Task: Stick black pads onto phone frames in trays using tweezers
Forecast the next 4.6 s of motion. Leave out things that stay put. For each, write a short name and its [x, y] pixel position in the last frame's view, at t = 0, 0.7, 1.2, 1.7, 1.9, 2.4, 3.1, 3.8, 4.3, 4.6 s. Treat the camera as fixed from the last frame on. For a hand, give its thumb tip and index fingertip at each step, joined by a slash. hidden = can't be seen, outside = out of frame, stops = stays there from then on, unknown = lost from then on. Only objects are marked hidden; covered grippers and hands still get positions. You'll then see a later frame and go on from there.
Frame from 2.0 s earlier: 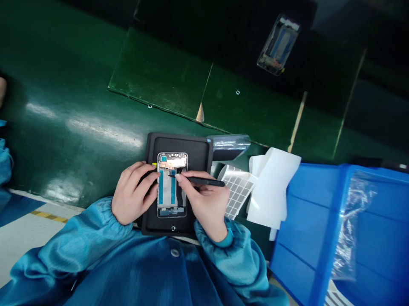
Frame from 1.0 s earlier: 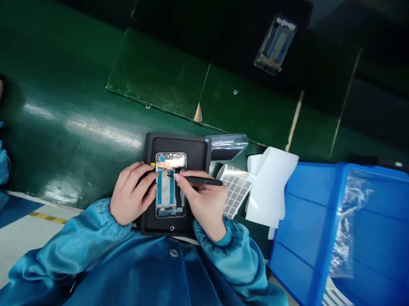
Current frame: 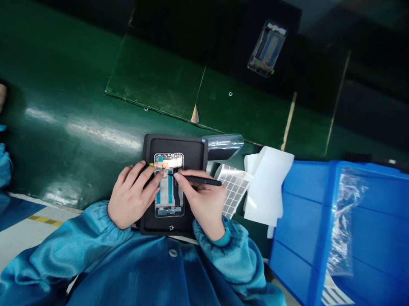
black tweezers: [197, 179] [204, 183] [235, 198] [265, 200] [272, 197] [295, 190] [285, 185] [287, 177] [263, 173] [258, 174]
black tray with phone frame: [171, 185] [171, 185] [168, 190] [72, 146] [86, 150] [86, 150] hidden hidden hidden hidden
clear film with black pads: [223, 148] [223, 148] [223, 148] [223, 148] [223, 148] [237, 161] [233, 161] [220, 158] [221, 154] [220, 153]
left hand: [156, 185]/[162, 173] [154, 190]/[161, 177] [142, 181]/[140, 167] [58, 125]/[50, 105] [187, 144]/[184, 129] [235, 156]/[226, 153] [239, 159]/[227, 156] [226, 154]/[234, 141] [215, 156]/[213, 159] [212, 154]/[211, 157]
right hand: [178, 174]/[181, 173] [183, 177]/[186, 175] [213, 187]/[220, 185] [246, 188]/[249, 186] [252, 186]/[255, 182] [267, 174]/[276, 171] [260, 171]/[267, 169] [264, 163]/[265, 161] [239, 164]/[245, 159] [233, 163]/[242, 159]

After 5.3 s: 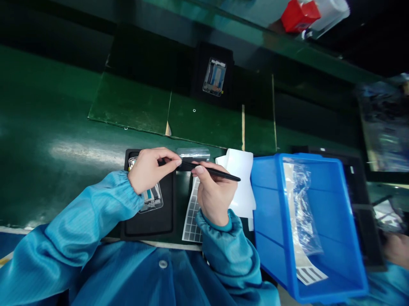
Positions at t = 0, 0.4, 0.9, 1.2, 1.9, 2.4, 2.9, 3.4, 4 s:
black tweezers: [214, 172] [182, 168] [161, 163] [161, 163] [181, 168] [240, 189] [240, 183] stops
left hand: [181, 161]/[181, 163] [136, 164]/[139, 160] [134, 180]/[137, 169] [134, 180]/[137, 169] [134, 186]/[141, 170] [200, 182]/[201, 182] [205, 176]/[207, 174] stops
right hand: [196, 165]/[202, 162] [166, 167]/[169, 166] [147, 163]/[149, 167] [146, 163]/[148, 166] [161, 165]/[165, 163] [227, 182]/[230, 180] [228, 176]/[230, 175] stops

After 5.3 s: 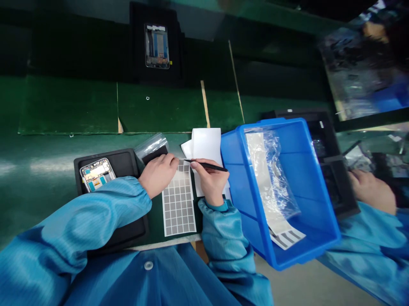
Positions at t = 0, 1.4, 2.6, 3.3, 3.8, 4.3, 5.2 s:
black tweezers: [206, 165] [161, 174] [124, 174] [123, 175] [128, 173] [132, 177] [182, 183]
black tray with phone frame: [108, 183] [108, 183] [108, 183] [108, 183] [108, 183] [108, 183] outside
left hand: [172, 166]/[174, 164] [118, 184]/[119, 173] [95, 196]/[94, 190] [94, 195]/[94, 189] [101, 196]/[104, 181] [98, 198]/[99, 182] outside
right hand: [192, 161]/[196, 160] [144, 175]/[149, 171] [107, 178]/[111, 176] [107, 177]/[111, 177] [111, 176]/[115, 173] [115, 179]/[119, 175] [162, 181]/[163, 179]

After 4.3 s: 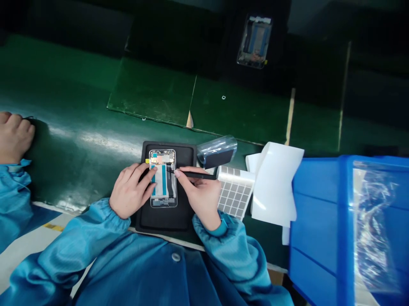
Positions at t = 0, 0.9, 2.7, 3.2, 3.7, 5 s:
black tweezers: [194, 174] [258, 201] hidden hidden hidden [283, 189]
black tray with phone frame: [166, 186] [68, 164] hidden hidden hidden hidden
stack of black trays with phone frames: [254, 42] [254, 42] hidden [186, 79] [161, 188] [167, 197]
clear film with black pads: [217, 152] [217, 152] [217, 152] [217, 152] [217, 152] [232, 164]
left hand: [151, 182]/[156, 169] [66, 129]/[63, 110] unknown
right hand: [177, 171]/[179, 168] [234, 191]/[233, 188] unknown

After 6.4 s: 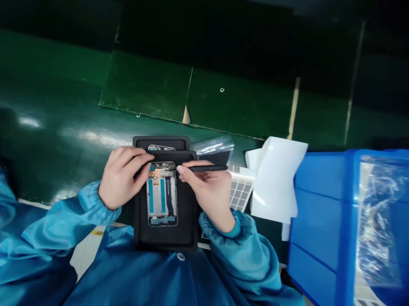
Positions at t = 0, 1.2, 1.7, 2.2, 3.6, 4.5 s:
black tweezers: [203, 168] [184, 178] [183, 179] [242, 204] [270, 178] [294, 192]
left hand: [147, 159]/[152, 152] [144, 184]/[149, 175] [145, 187]/[151, 176] [148, 196]/[159, 182] [221, 171]/[220, 173] [230, 178]/[233, 172]
right hand: [180, 166]/[184, 167] [163, 175]/[166, 176] [163, 176]/[166, 175] [211, 189]/[218, 187] [252, 170]/[253, 168] [267, 181]/[270, 180]

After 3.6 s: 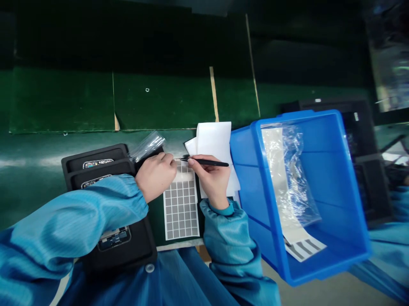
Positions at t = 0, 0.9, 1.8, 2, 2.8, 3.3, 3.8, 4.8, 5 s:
black tweezers: [204, 162] [217, 171] [148, 186] [145, 186] [123, 200] [124, 199] [124, 198] [134, 199] [149, 202]
stack of black trays with phone frames: [110, 217] [110, 217] [110, 217] [110, 217] [110, 217] [110, 217] [110, 217] [110, 217] [111, 207]
left hand: [168, 167]/[169, 169] [171, 172]/[175, 166] [111, 190]/[113, 193] [107, 190]/[111, 192] [79, 210]/[83, 202] [81, 210]/[82, 202] [85, 211]/[85, 203] [90, 217]/[95, 204] [84, 209]/[75, 198]
right hand: [189, 159]/[193, 157] [197, 168]/[202, 165] [128, 188]/[136, 182] [125, 188]/[133, 181] [103, 201]/[108, 199] [106, 199]/[109, 197] [107, 199]/[110, 196] [116, 199]/[118, 194] [128, 199]/[133, 195]

